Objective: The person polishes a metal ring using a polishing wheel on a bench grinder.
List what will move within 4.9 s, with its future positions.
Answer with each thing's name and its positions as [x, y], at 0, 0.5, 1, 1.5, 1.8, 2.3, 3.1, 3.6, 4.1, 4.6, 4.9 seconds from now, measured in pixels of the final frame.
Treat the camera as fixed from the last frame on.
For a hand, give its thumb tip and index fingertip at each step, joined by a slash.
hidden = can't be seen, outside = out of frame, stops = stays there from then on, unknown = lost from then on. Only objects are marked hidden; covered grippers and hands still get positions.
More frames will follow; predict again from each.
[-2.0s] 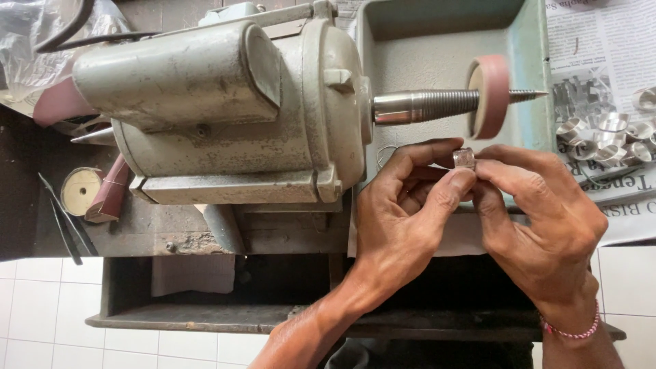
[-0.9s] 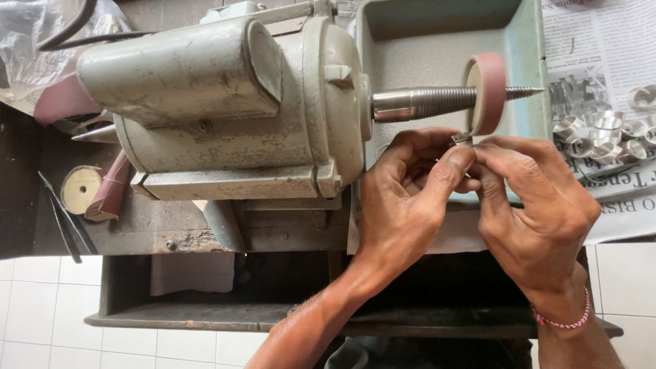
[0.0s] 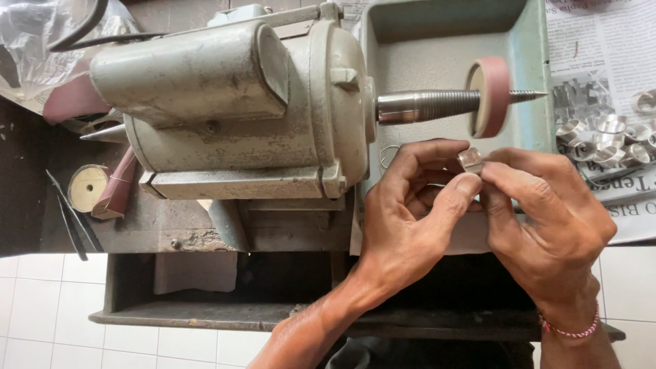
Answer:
silver metal ring: [470, 160] [464, 157] [548, 179] [618, 197] [518, 180] [489, 168] [488, 162] [487, 159] [489, 169] [499, 176] [494, 178]
left hand: [473, 179]/[466, 149] [474, 178]/[462, 152] [629, 201]/[636, 175] [618, 195]/[612, 186] [523, 189]/[513, 167] [494, 179]/[489, 155] [493, 172]/[490, 156] [495, 167]/[490, 158] [496, 178]/[488, 161] [508, 190]/[491, 161] [500, 190]/[484, 170]

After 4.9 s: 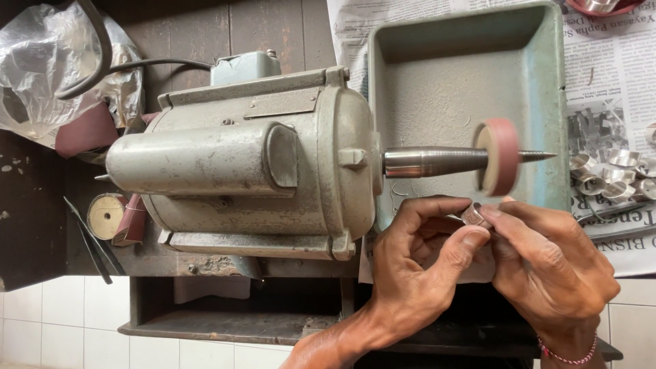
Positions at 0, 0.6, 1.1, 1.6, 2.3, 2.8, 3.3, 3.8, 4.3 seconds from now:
silver metal ring: [475, 216] [493, 209] [493, 211] [494, 202] [491, 198] [491, 201] [494, 196] stops
left hand: [478, 235]/[464, 207] [487, 233]/[480, 202] [495, 241]/[479, 206] [499, 223]/[488, 203] [498, 208]/[501, 200] [487, 219]/[488, 197] [489, 209]/[497, 201] [488, 201]/[498, 200] [487, 199]/[501, 193]
right hand: [495, 220]/[492, 217] [518, 219]/[513, 214] [516, 220]/[514, 217] [517, 203]/[516, 208] [504, 195]/[511, 197] [502, 205]/[505, 199] [507, 196]/[512, 198] [498, 192]/[507, 192] [494, 190]/[507, 189]

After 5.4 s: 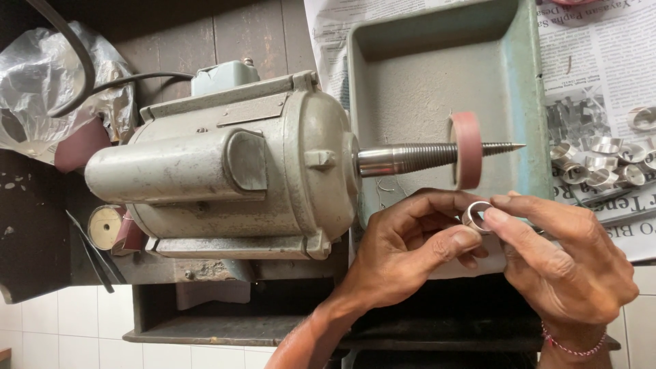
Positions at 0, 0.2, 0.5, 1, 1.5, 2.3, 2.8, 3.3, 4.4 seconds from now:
silver metal ring: [479, 216] [481, 205] [477, 198] [475, 195] [474, 200] [476, 189] [465, 197] [470, 197] [480, 188]
left hand: [471, 236]/[481, 207] [472, 224]/[470, 206] [467, 210]/[474, 202] [465, 203]/[479, 200] [464, 207]/[477, 202] [462, 195]/[480, 194] [466, 212]/[459, 187] [470, 209]/[473, 193] [465, 199]/[469, 182]
right hand: [506, 220]/[491, 217] [500, 209]/[494, 207] [490, 203]/[498, 195] [486, 194]/[496, 188] [495, 202]/[493, 197] [488, 193]/[489, 188] [492, 207]/[489, 196] [495, 199]/[492, 195] [483, 191]/[488, 188]

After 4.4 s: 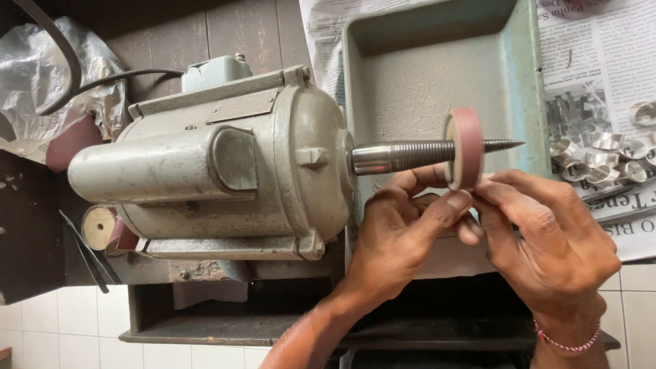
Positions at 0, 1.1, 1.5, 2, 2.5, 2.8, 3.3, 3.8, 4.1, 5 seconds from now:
silver metal ring: [480, 181] [477, 179] [475, 185] [473, 193] [473, 187] [475, 182] [475, 176] [470, 182] [467, 184] [465, 186]
left hand: [465, 192]/[468, 176] [464, 190]/[477, 176] [461, 187]/[473, 174] [470, 214]/[470, 185] [461, 200]/[477, 187] [462, 195]/[476, 181] [461, 188]/[479, 176] [456, 187]/[474, 173] [459, 191]/[479, 184] [453, 180]/[478, 171]
right hand: [483, 184]/[488, 181] [477, 184]/[490, 174] [479, 183]/[489, 175] [486, 204]/[495, 190] [486, 198]/[492, 188] [482, 195]/[491, 184] [475, 185]/[491, 176] [485, 184]/[493, 178] [480, 188]/[488, 180] [473, 176]/[485, 169]

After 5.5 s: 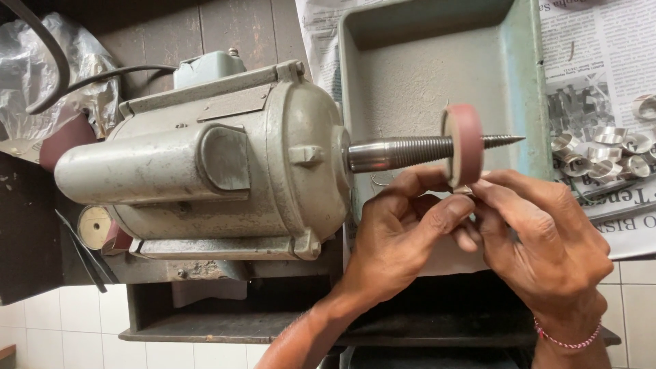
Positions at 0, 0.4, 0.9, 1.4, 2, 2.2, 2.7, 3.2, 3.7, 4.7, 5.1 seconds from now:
silver metal ring: [463, 190] [464, 189] [465, 193] [467, 196] [463, 193] [463, 192] [466, 197] [468, 201] [469, 207] [468, 193] [468, 191]
left hand: [464, 202]/[467, 178] [467, 203]/[470, 178] [463, 192]/[471, 175] [470, 213]/[462, 185] [466, 209]/[463, 184] [465, 206]/[460, 182] [463, 194]/[467, 183] [472, 224]/[457, 193] [473, 229]/[457, 195] [471, 211]/[459, 187] [472, 205]/[462, 186]
right hand: [476, 191]/[486, 187] [474, 196]/[486, 185] [476, 189]/[484, 183] [477, 197]/[480, 195] [477, 196]/[476, 188] [477, 195]/[477, 184] [478, 191]/[481, 182] [487, 203]/[477, 198] [471, 213]/[477, 205] [495, 197]/[482, 190] [492, 191]/[485, 188]

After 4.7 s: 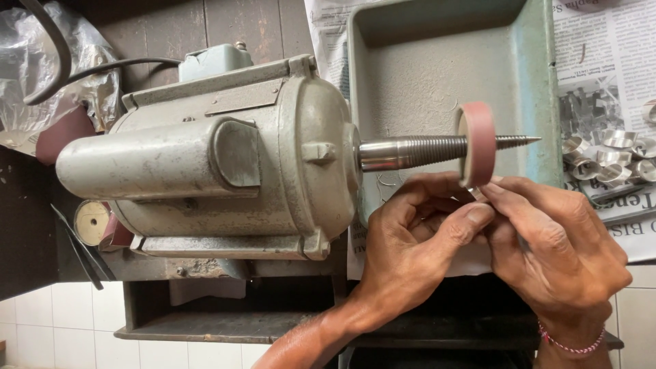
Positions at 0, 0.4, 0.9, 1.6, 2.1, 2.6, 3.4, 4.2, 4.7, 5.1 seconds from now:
silver metal ring: [479, 193] [478, 191] [479, 195] [487, 207] [484, 206] [478, 204] [478, 196] [485, 191] [490, 178] [480, 197]
left hand: [482, 211]/[468, 187] [483, 205]/[472, 186] [480, 210]/[467, 184] [484, 228]/[478, 217] [482, 229]/[459, 212] [480, 227]/[469, 196] [480, 216]/[469, 193] [474, 195]/[485, 184] [471, 189]/[480, 177] [485, 213]/[481, 197]
right hand: [506, 198]/[493, 190] [503, 192]/[496, 188] [497, 199]/[494, 193] [505, 212]/[509, 200] [495, 221]/[496, 216] [494, 222]/[493, 213] [501, 208]/[504, 198] [508, 190]/[509, 181] [496, 186]/[505, 189] [501, 229]/[492, 210]

